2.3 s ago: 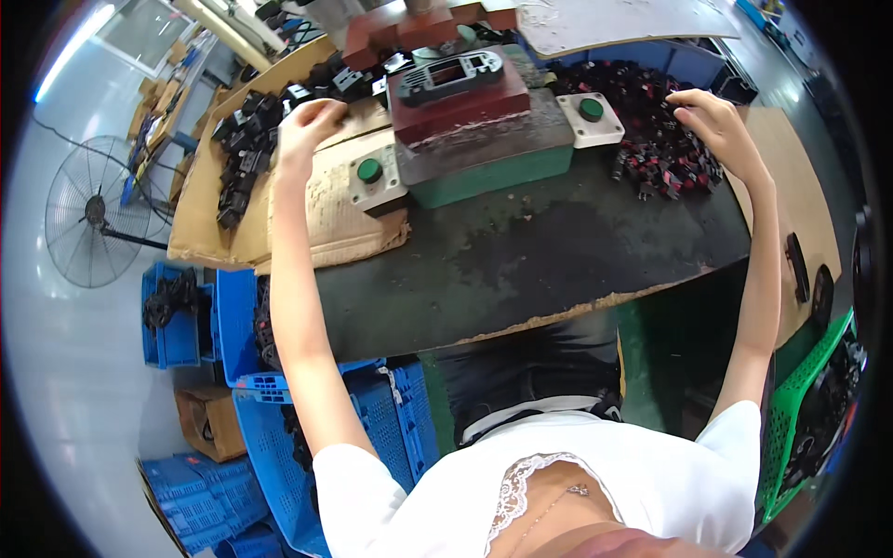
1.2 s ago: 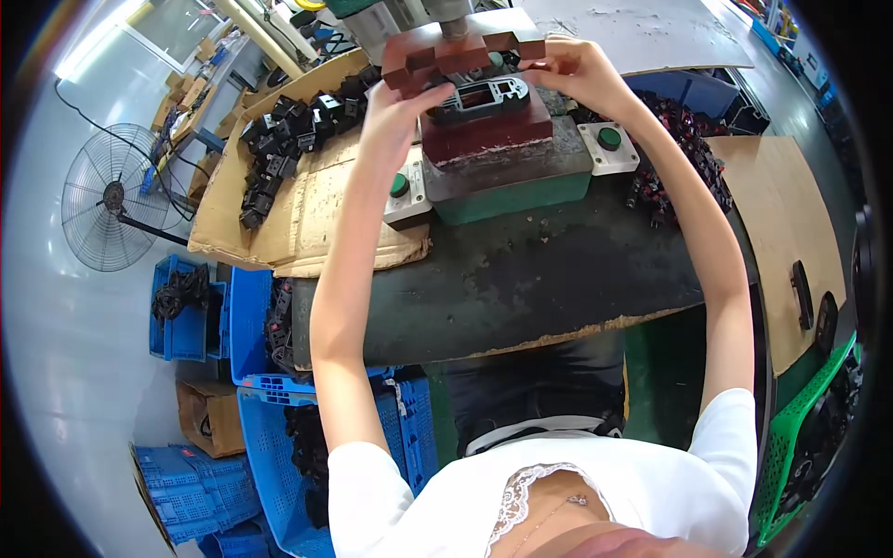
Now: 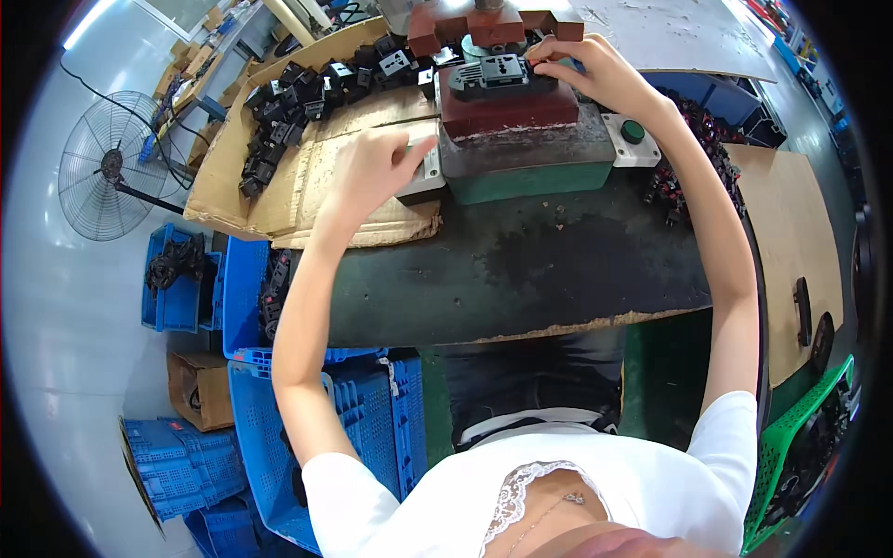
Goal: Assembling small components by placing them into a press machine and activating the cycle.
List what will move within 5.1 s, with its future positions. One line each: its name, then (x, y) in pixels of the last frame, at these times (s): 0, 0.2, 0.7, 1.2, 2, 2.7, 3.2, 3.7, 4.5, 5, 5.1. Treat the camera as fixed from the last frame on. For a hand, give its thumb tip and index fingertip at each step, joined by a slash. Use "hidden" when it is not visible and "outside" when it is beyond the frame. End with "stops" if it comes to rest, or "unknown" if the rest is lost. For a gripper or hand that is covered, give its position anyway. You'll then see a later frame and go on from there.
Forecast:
black oval power strip faceplate: (502, 78) (502, 78) (502, 78) (502, 78) (502, 78) (502, 78) (516, 113) (306, 224) (256, 299) hidden hidden
black oval power strip faceplate: (802, 311) (802, 311) (802, 311) (802, 311) (802, 311) (802, 311) (802, 311) (802, 311) (803, 264) (736, 230) (671, 207)
black socket module: (502, 68) (502, 68) (502, 68) (502, 68) (502, 68) (502, 68) (518, 112) (297, 228) (253, 303) hidden hidden
small red rocker switch: (534, 66) (536, 63) (535, 66) (535, 66) (535, 66) (535, 66) (557, 112) (321, 197) (254, 275) hidden hidden
left hand: (432, 145)/(395, 161) (431, 175)/(384, 183) (437, 197)/(397, 176) (435, 196)/(388, 178) (432, 197)/(381, 177) (486, 103)/(451, 55) (508, 140)/(502, 82) (330, 261)/(268, 215) (273, 311)/(233, 303) (229, 264)/(241, 259) (237, 261)/(248, 253)
right hand: (541, 70)/(535, 58) (545, 68)/(536, 54) (657, 147)/(657, 133) (629, 148)/(664, 134) (626, 147)/(667, 149) (628, 147)/(657, 154) (624, 149)/(660, 154) (825, 267)/(833, 258) (797, 247)/(802, 255) unknown

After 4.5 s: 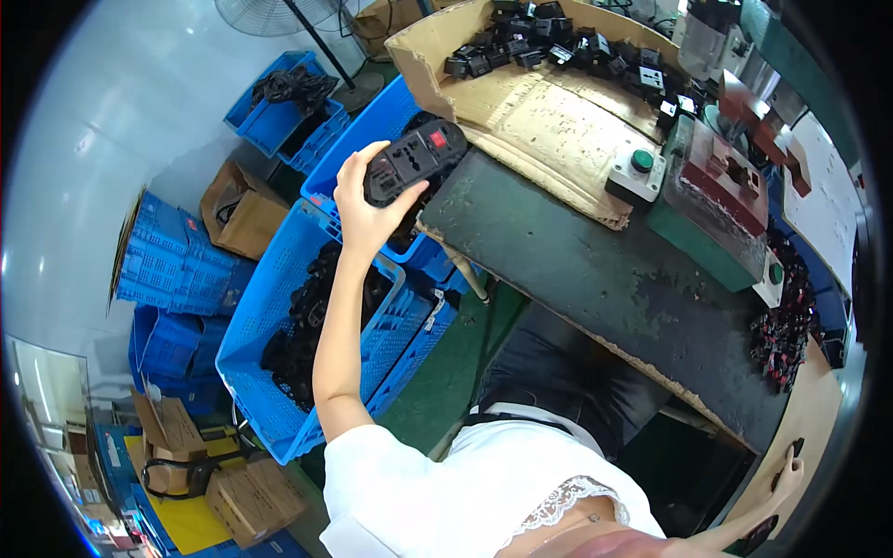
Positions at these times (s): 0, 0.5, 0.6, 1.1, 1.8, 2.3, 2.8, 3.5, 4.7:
black oval power strip faceplate: (790, 463) (803, 381) (803, 333) (724, 176) (749, 164) (736, 157) hidden hidden hidden
pile of assembled black faceplates: (412, 209) (412, 209) (412, 209) (412, 209) (409, 174) (411, 163) (421, 166) (416, 174) (404, 182)
left hand: (420, 182)/(387, 146) (383, 114)/(388, 119) (395, 117)/(404, 118) (399, 115)/(403, 106) (404, 235)/(374, 192) (413, 177)/(388, 163) (427, 195)/(393, 171) (431, 212)/(410, 180) (370, 220)/(323, 228)

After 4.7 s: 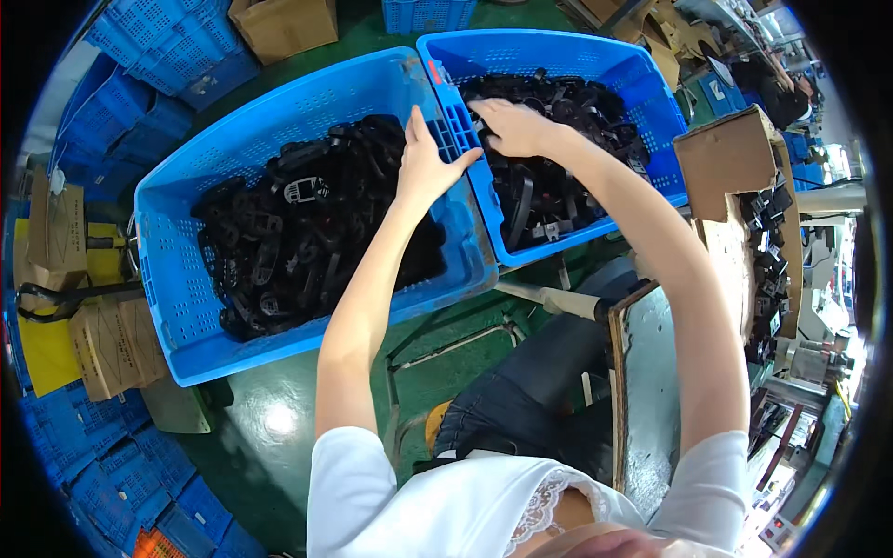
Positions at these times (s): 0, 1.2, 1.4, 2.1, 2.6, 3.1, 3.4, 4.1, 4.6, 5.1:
right hand: (491, 141)/(474, 106) (536, 131)/(521, 105) (583, 126)/(572, 95) (572, 172)/(538, 131) (633, 129)/(620, 96) (555, 126)/(552, 97) (596, 103)/(601, 81) (576, 137)/(577, 136) (564, 222)/(558, 191) (590, 183)/(568, 149)

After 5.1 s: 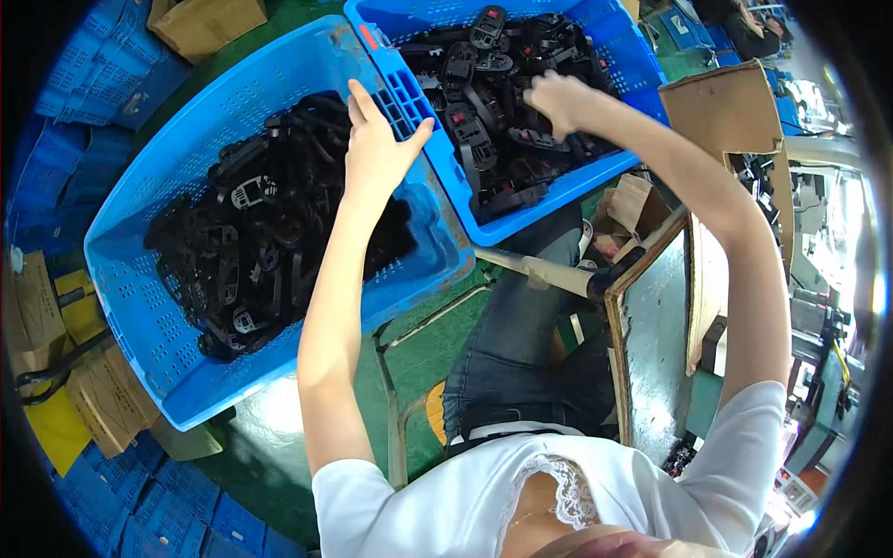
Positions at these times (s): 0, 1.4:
right hand: (564, 137)/(536, 101) (534, 141)/(495, 108)

